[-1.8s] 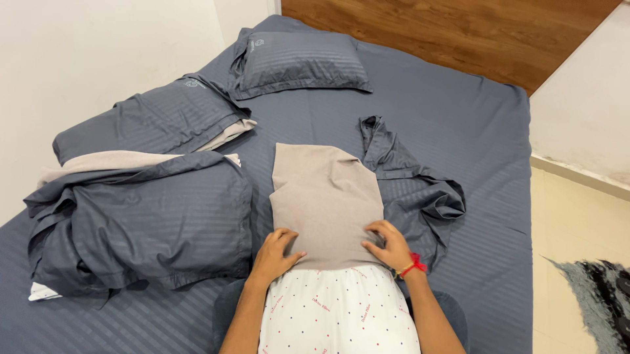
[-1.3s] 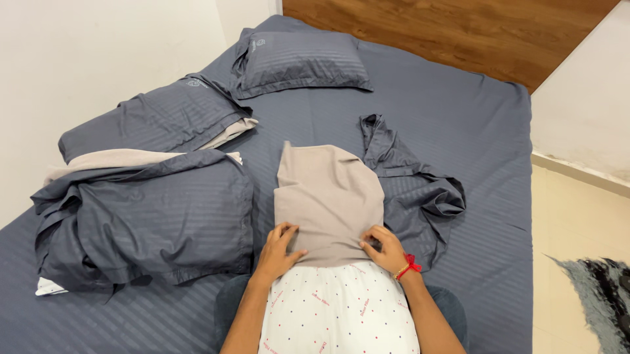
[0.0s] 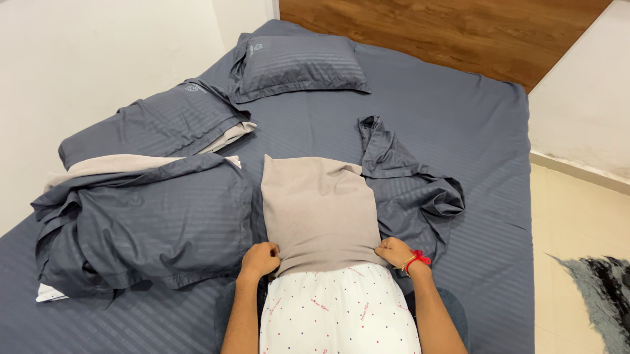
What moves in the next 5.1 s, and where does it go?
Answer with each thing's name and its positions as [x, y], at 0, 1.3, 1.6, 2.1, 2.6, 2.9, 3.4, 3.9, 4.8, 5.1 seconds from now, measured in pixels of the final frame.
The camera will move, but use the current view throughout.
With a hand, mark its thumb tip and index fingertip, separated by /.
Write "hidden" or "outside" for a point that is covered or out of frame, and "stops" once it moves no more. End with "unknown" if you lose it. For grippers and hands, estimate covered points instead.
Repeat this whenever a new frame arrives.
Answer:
beige pillowcase: [321, 214] [325, 215] [325, 217] [325, 225] [324, 225] [321, 225] [320, 225] [320, 224] [323, 226] [326, 229]
left hand: [274, 259]/[277, 255] [300, 244]/[299, 241] [286, 252]/[288, 251] [271, 255]/[276, 257] [298, 251]/[295, 249] [290, 256]/[289, 255] [285, 255]/[284, 255] [298, 253]/[290, 241] [288, 251]/[287, 250] [284, 252]/[281, 254]
right hand: [376, 251]/[383, 256] [355, 243]/[359, 240] [373, 252]/[373, 249] [387, 260]/[387, 262] [358, 247]/[361, 244] [361, 248]/[361, 239] [356, 249]/[354, 238] [349, 249]/[349, 240] [354, 242]/[356, 244] [372, 238]/[372, 239]

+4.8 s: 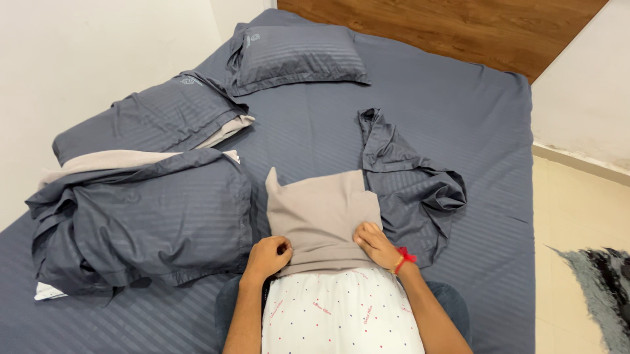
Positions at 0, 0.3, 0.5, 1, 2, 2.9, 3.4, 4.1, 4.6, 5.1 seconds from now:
beige pillowcase: [324, 224] [328, 227] [328, 226] [325, 230] [328, 236] [332, 240] stops
left hand: [289, 250]/[288, 249] [285, 252]/[282, 253] [275, 238]/[267, 240] [274, 257]/[273, 256] [278, 246]/[276, 250] [292, 256]/[292, 232] [294, 267]/[294, 268] [276, 251]/[279, 248] [279, 252]/[273, 261] [278, 260]/[270, 264]
right hand: [356, 241]/[358, 242] [374, 236]/[374, 236] [379, 233]/[382, 233] [381, 250]/[382, 258] [376, 245]/[378, 247] [375, 248]/[374, 235] [378, 259]/[378, 261] [383, 246]/[384, 254] [386, 255]/[387, 262] [387, 250]/[393, 258]

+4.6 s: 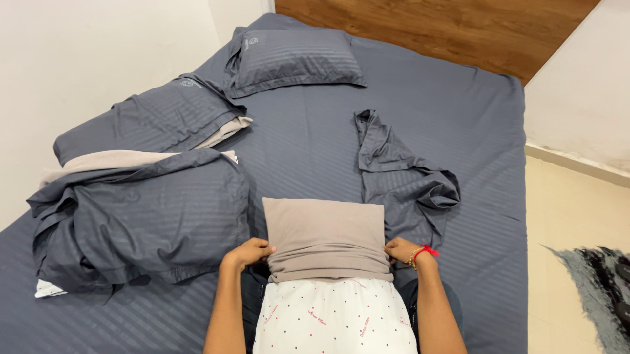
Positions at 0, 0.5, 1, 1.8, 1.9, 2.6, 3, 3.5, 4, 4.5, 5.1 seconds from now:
beige pillowcase: [326, 240] [327, 240] [321, 215] [314, 209] [312, 209] [315, 211] [313, 211] [308, 209] [324, 161] [307, 172] [321, 189]
white dotted pillow: [333, 317] [334, 314] [331, 301] [326, 292] [325, 293] [329, 299] [331, 296] [323, 294] [329, 262] [318, 255] [330, 267]
left hand: [277, 248]/[271, 257] [277, 256]/[268, 260] [271, 222]/[268, 227] [281, 224]/[278, 210] [288, 227]/[286, 217] [298, 241]/[305, 237] [352, 227]/[345, 212] [349, 221]/[345, 206] [314, 190]/[314, 176] [267, 213]/[263, 210] [281, 217]/[275, 212]
right hand: [383, 252]/[384, 258] [384, 246]/[390, 254] [380, 214]/[378, 218] [356, 228]/[353, 215] [352, 231]/[348, 219] [355, 239]/[353, 235] [356, 227]/[358, 232] [374, 215]/[356, 216] [350, 224]/[339, 229] [358, 214]/[368, 196] [372, 234]/[374, 227]

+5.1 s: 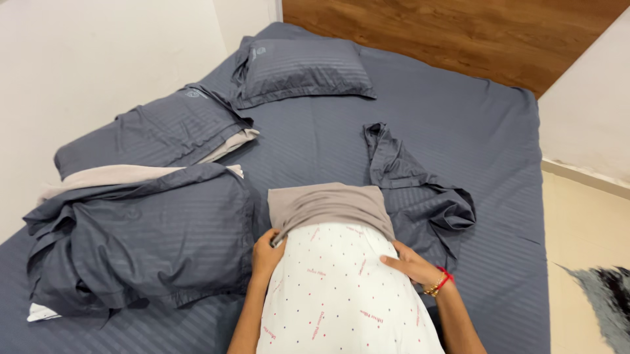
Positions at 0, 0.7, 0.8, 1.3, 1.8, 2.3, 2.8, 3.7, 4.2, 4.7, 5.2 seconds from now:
beige pillowcase: [328, 206] [332, 225] [332, 226] [331, 224] [335, 240] [333, 241] [336, 249] [330, 249] [328, 250] [331, 248] [333, 246]
white dotted pillow: [337, 289] [345, 322] [347, 323] [346, 319] [351, 340] [351, 344] outside [347, 338] [343, 337] [345, 336] [348, 334]
left hand: [286, 236]/[280, 229] [294, 250]/[295, 248] [289, 257]/[286, 246] [287, 270]/[283, 255] [289, 278]/[295, 262] [278, 301]/[277, 273] [316, 315]/[320, 301] [303, 265]/[297, 253] [289, 262]/[290, 259] [282, 260]/[282, 256] [283, 245]/[284, 259]
right hand: [381, 255]/[383, 247] [377, 257]/[376, 244] [385, 257]/[383, 243] [397, 278]/[396, 250] [399, 284]/[395, 255] [405, 298]/[397, 260] [358, 283]/[360, 279] [361, 261]/[358, 261] [357, 254]/[359, 253] [379, 248]/[385, 241] [384, 245]/[384, 252]

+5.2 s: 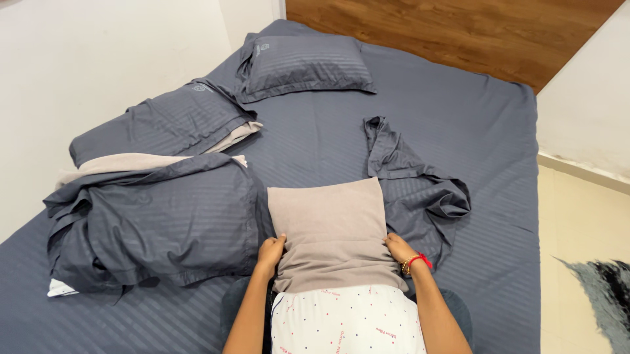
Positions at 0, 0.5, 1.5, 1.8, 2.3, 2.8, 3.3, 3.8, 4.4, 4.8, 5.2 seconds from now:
beige pillowcase: [332, 236] [330, 242] [330, 252] [330, 252] [323, 201] [319, 206] [315, 208] [318, 208] [319, 217] stops
white dotted pillow: [345, 321] [342, 323] [347, 327] [347, 326] [339, 295] [336, 285] [334, 291] [333, 297] [337, 308] [339, 304] [342, 306]
left hand: [283, 235]/[283, 248] [279, 252]/[274, 262] [297, 262]/[298, 260] [301, 256]/[275, 246] [286, 208]/[267, 189] [293, 208]/[288, 214] [284, 217]/[275, 219] [281, 218]/[274, 227] [287, 214]/[275, 224] [282, 214]/[275, 222] [279, 216]/[271, 223]
right hand: [381, 236]/[381, 243] [386, 246]/[384, 253] [376, 267]/[374, 268] [371, 255]/[382, 251] [372, 215]/[379, 205] [363, 229]/[369, 233] [349, 235]/[358, 237] [282, 248]/[288, 229] [282, 286]/[281, 271] [310, 277]/[311, 257] [358, 272]/[365, 255]

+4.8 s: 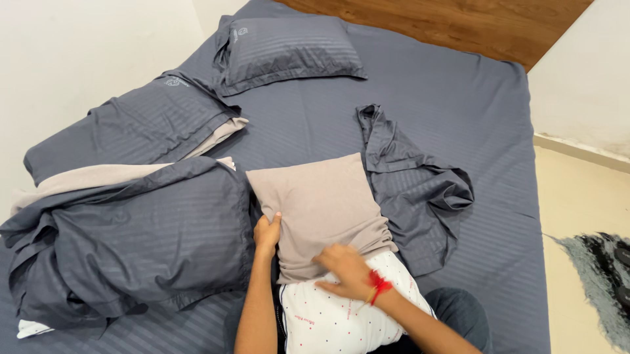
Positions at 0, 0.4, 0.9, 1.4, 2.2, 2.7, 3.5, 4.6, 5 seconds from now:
beige pillowcase: [319, 216] [321, 214] [320, 216] [327, 215] [325, 217] [320, 209] [313, 154] [292, 174] [292, 176]
white dotted pillow: [348, 307] [350, 306] [348, 305] [354, 306] [354, 309] [349, 296] [326, 263] [332, 251] [334, 253]
left hand: [279, 214]/[272, 222] [276, 215]/[268, 223] [276, 217]/[264, 224] [296, 247]/[283, 234] [333, 276]/[318, 256] [406, 254]/[367, 218] [291, 193]/[293, 176] [281, 214]/[278, 214] [294, 224]/[292, 211]
right hand: [319, 285]/[317, 262] [368, 273]/[372, 253] [381, 267]/[382, 244] [373, 263]/[367, 238] [380, 255]/[384, 231] [388, 231]/[375, 218] [368, 226]/[364, 216] [353, 201]/[352, 190] [345, 200]/[347, 196]

